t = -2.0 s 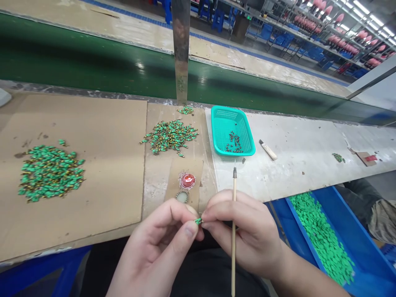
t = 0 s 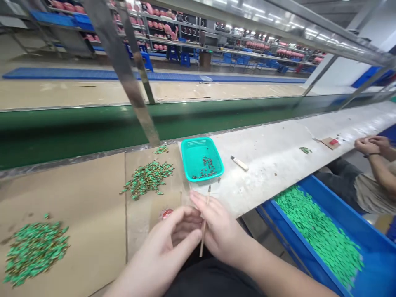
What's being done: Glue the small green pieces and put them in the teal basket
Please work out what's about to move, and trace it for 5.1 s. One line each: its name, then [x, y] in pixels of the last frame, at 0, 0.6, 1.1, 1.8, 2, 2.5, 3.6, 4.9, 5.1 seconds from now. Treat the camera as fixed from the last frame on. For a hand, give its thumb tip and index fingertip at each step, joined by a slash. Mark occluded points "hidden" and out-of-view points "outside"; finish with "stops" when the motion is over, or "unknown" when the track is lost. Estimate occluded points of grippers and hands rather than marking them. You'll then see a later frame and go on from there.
thin wooden glue applicator: [205, 221] [197, 249] [200, 264] [197, 274] hidden hidden [197, 272] stops
small knife with pale handle: [239, 163] [239, 163] [241, 205] [216, 236] [214, 239] [209, 237] [207, 239] [208, 238] [209, 233]
left hand: [198, 221]/[197, 218] [203, 247]/[203, 257] [208, 240]/[206, 264] [209, 242]/[207, 257] [208, 241]/[205, 257] [207, 240]/[208, 257] [206, 242]/[207, 258] [209, 242]/[206, 262] [208, 242]/[206, 261]
right hand: [201, 223]/[185, 197] [239, 166]/[238, 160] [239, 204]/[236, 206] [215, 234]/[214, 243] [212, 237]/[213, 247] [207, 236]/[212, 248] [207, 233]/[213, 249] stops

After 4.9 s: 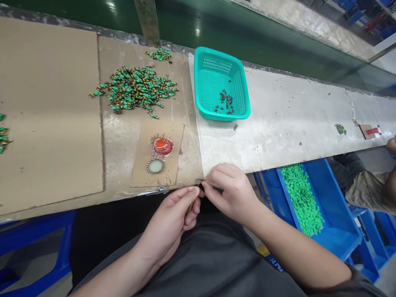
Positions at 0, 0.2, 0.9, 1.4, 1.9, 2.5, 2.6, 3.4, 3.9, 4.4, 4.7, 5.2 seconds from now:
thin wooden glue applicator: [189, 210] [189, 210] [188, 214] [187, 213] [186, 215] [186, 215] [186, 215] [186, 217] [186, 217] [184, 223] [180, 227] [153, 266]
small knife with pale handle: [207, 182] [209, 178] [207, 179] [207, 178] [206, 180] [204, 184] [206, 180] [208, 176] [208, 181] [236, 145] [246, 137] [259, 120]
left hand: [208, 187]/[199, 203] [208, 187]/[199, 202] [209, 187]/[201, 201] [210, 189]/[199, 200] [212, 190]/[198, 199] [212, 191]/[197, 197] [212, 192]/[197, 196] [209, 189]/[197, 197] [209, 190]/[196, 197] [204, 191]/[204, 201] [200, 199]/[198, 208] [171, 230]/[176, 218]
right hand: [207, 178]/[211, 194] [207, 177]/[211, 194] [208, 178]/[212, 195] [208, 177]/[212, 194] [207, 178]/[210, 194] [206, 180]/[209, 194] [206, 179]/[209, 194] [209, 177]/[209, 192] [207, 180]/[208, 192] [233, 146]/[228, 147] [242, 134]/[240, 137] [260, 109]/[256, 108]

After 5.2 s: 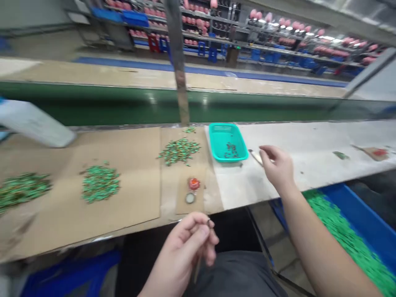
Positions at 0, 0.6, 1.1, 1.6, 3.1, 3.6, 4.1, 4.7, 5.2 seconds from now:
thin wooden glue applicator: [201, 252] [230, 209] [248, 185] [243, 175] [217, 170] stops
small green piece: hidden hidden hidden [116, 163] [173, 195] [173, 196] [171, 197] [172, 196] [175, 199]
left hand: [210, 224]/[209, 228] [191, 200]/[191, 194] [105, 164]/[97, 161] [123, 155]/[116, 167] [173, 193]/[170, 203] [172, 193]/[170, 204] [170, 194]/[167, 205] [170, 193]/[168, 203] [174, 195]/[172, 207]
right hand: [253, 151]/[251, 151] [220, 210]/[210, 212] [236, 186]/[232, 186] [226, 175]/[223, 178] [207, 172]/[211, 175] stops

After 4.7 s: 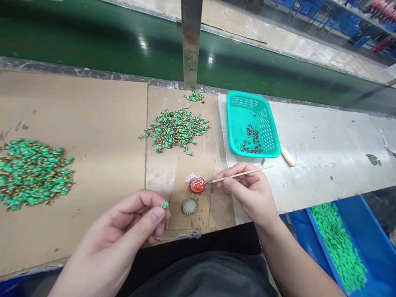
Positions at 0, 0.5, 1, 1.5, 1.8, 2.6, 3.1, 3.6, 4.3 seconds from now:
thin wooden glue applicator: [239, 175] [239, 173] [240, 174] [241, 178] [259, 201] [265, 213] [271, 219] [279, 222] [275, 219]
small green piece: [165, 205] [170, 211] [169, 208] [178, 213] [189, 232] [192, 241] [190, 254] [193, 249] [191, 253]
left hand: [163, 203]/[160, 213] [169, 209]/[165, 219] [166, 207]/[162, 217] [183, 207]/[175, 222] [195, 222]/[184, 238] [197, 236]/[186, 248] [201, 247]/[186, 256] [197, 244]/[187, 257] [193, 247]/[187, 254]
right hand: [219, 179]/[226, 179] [219, 174]/[226, 179] [221, 178]/[227, 178] [225, 179]/[233, 183] [235, 205]/[248, 208] [229, 225]/[242, 226] [227, 236]/[243, 236] [228, 242]/[243, 244] [230, 240]/[250, 245]

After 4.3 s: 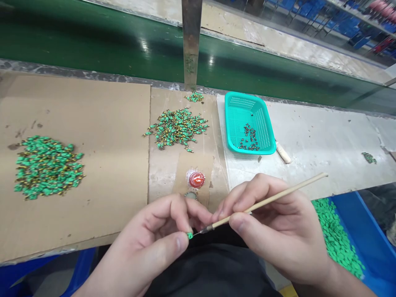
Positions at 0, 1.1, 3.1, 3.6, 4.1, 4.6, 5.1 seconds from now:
thin wooden glue applicator: [263, 202] [262, 203] [247, 119] [255, 138] [275, 190] [294, 241] [327, 283]
small green piece: [190, 235] [190, 235] hidden hidden [201, 225] [220, 242] [235, 258]
tiny brown part: hidden hidden hidden hidden [232, 188] [243, 244] [260, 279]
right hand: [224, 221]/[240, 223] [221, 221]/[237, 222] [242, 125]/[243, 114] unknown

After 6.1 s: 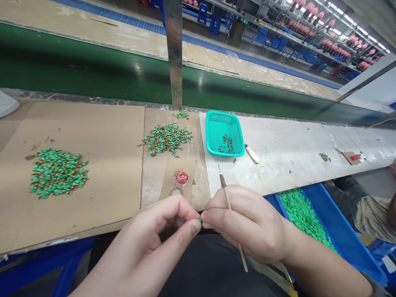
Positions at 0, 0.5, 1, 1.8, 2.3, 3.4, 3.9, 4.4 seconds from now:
thin wooden glue applicator: [233, 221] [240, 218] [233, 228] outside [259, 294] hidden [244, 192] [219, 166]
small green piece: [200, 219] [200, 220] [198, 227] [203, 291] [212, 287] hidden hidden hidden
tiny brown part: [204, 220] [204, 220] [200, 229] [206, 294] [215, 290] hidden hidden hidden
left hand: [196, 216]/[186, 238] [198, 215]/[187, 240] [195, 223]/[183, 245] [201, 280]/outside [213, 276]/outside [107, 144]/[100, 136] [56, 150]/[47, 144] [133, 182]/[124, 183]
right hand: [213, 224]/[202, 229] [206, 222]/[204, 227] [208, 227]/[202, 240] outside outside unknown

